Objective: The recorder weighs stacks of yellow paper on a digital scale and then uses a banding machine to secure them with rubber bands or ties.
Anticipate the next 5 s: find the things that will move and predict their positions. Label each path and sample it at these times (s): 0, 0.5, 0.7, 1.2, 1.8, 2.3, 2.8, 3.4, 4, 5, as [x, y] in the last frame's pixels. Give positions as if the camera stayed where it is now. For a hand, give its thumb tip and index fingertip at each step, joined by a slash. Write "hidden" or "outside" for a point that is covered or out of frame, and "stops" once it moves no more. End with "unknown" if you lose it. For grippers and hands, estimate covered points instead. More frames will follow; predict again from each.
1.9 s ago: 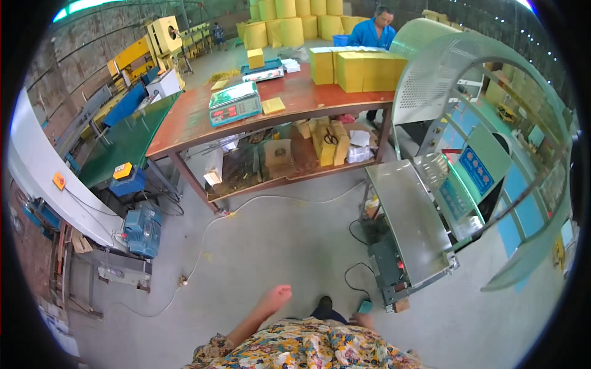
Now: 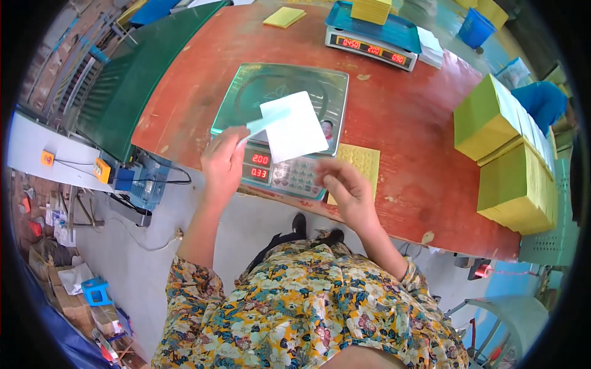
white paper sheet: [264, 122] [294, 172] [340, 178] [346, 185] [347, 182] [349, 186] [351, 190] [344, 192] [336, 214] [489, 212]
white paper sheet: [295, 129] [295, 129] [295, 129] [292, 98] [291, 116] [287, 112] [292, 111] [292, 112] [290, 118] [522, 165]
thin pile of white paper sheets: [295, 131] [295, 131] [295, 131] [293, 101] [305, 107] stops
left hand: [244, 146]/[246, 136] [239, 155]/[239, 149] [272, 182]/[266, 167] [281, 124]/[284, 120] [265, 113]/[269, 113] [280, 131]/[282, 129] [285, 144]/[286, 128] [284, 144]/[283, 132] [261, 113]/[262, 110] [518, 149]/[517, 143]
right hand: [326, 181]/[321, 165] [318, 168]/[320, 172] [356, 182]/[351, 177] [362, 193]/[358, 184] [361, 189]/[357, 181] [362, 193]/[358, 185] [363, 199]/[360, 190] [356, 199]/[353, 191] [363, 211]/[362, 200] [493, 231]/[491, 227]

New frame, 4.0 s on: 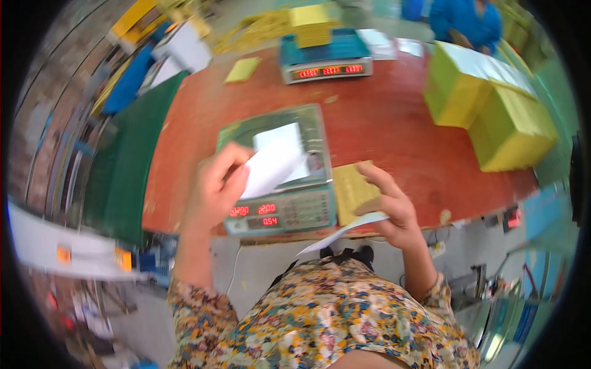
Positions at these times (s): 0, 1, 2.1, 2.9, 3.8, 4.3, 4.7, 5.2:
white paper sheet: [344, 232] [485, 161] [485, 166] [487, 164] [465, 227] [462, 220] [480, 197] [468, 195]
white paper sheet: [270, 168] [506, 102] [504, 105] [518, 114] [539, 179] [506, 173] [397, 155] [392, 154]
stack of yellow paper: [505, 135] [505, 135] [505, 135] [514, 127] [487, 187] [478, 187] [443, 178] [431, 183]
left hand: [246, 172]/[245, 169] [483, 90]/[480, 86] [482, 86]/[480, 71] [510, 98]/[509, 88] [500, 178]/[508, 164] [469, 174]/[476, 142] [382, 161]/[384, 156] [371, 164]/[374, 164]
right hand: [366, 219]/[361, 210] [496, 175]/[493, 173] [494, 174]/[489, 176] [496, 174]/[494, 174] [471, 232]/[466, 220] [470, 229]/[466, 219] [489, 201]/[478, 193] [469, 209]/[464, 196]

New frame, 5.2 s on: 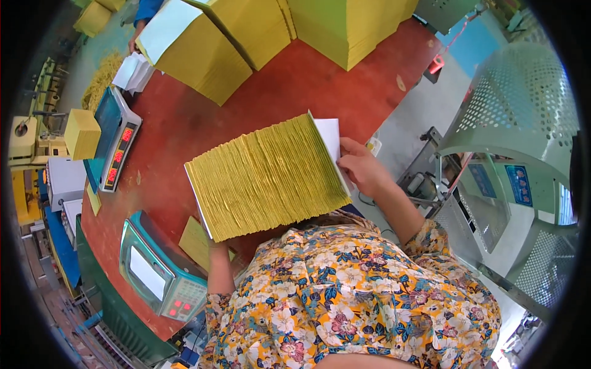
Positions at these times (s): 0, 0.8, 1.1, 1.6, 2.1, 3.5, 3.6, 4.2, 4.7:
white paper sheet: [330, 143] [336, 157] hidden hidden hidden hidden hidden hidden hidden
stack of yellow paper: [266, 177] [271, 175] [270, 176] [267, 175] [272, 170] [458, 263] [460, 261] [461, 261] [483, 239]
left hand: [206, 200]/[217, 185] [193, 188]/[203, 170] [195, 187]/[205, 173] [189, 189]/[204, 175] [198, 171]/[207, 155] [459, 237]/[459, 238] [464, 236]/[463, 238] [457, 242]/[457, 235] [486, 228]/[482, 217]
right hand: [340, 162]/[328, 145] [338, 153]/[326, 149] [332, 161]/[325, 140] [335, 157]/[323, 143] [337, 151]/[328, 143] [474, 277]/[473, 269] [473, 276]/[473, 267] [474, 276]/[475, 265] [492, 257]/[490, 246]

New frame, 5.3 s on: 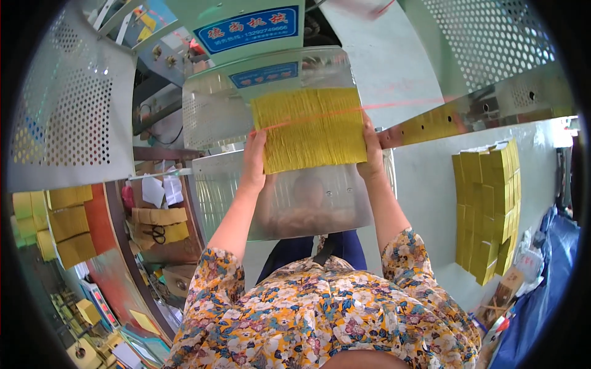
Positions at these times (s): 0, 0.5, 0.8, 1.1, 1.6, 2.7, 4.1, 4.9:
stack of yellow paper: [309, 129] [315, 127] [315, 124] [298, 152] [292, 186] [315, 204] [286, 208] [461, 275]
left hand: [262, 130]/[267, 123] [269, 128]/[283, 120] [267, 126]/[280, 119] [250, 167]/[260, 155] [214, 205]/[231, 200] [262, 237]/[263, 228] unknown
right hand: [368, 123]/[356, 106] [367, 124]/[356, 111] [365, 124]/[354, 107] [346, 142]/[336, 125] [366, 159]/[356, 159] [377, 199]/[376, 191] [333, 181]/[329, 166] [457, 279]/[452, 271]

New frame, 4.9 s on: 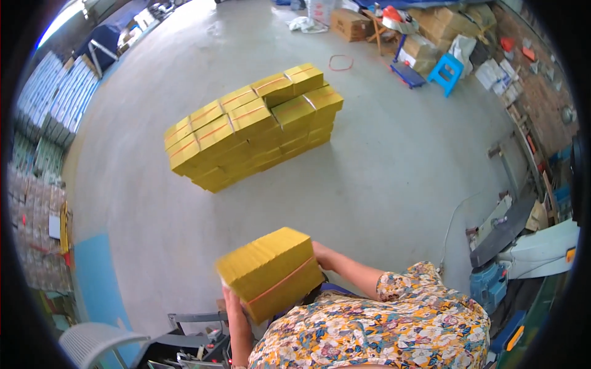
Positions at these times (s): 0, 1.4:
stack of yellow paper: [272, 273] [290, 116]
left hand: [241, 279]/[232, 259] [282, 114]/[275, 122]
right hand: [294, 246]/[289, 250] [306, 108]/[308, 117]

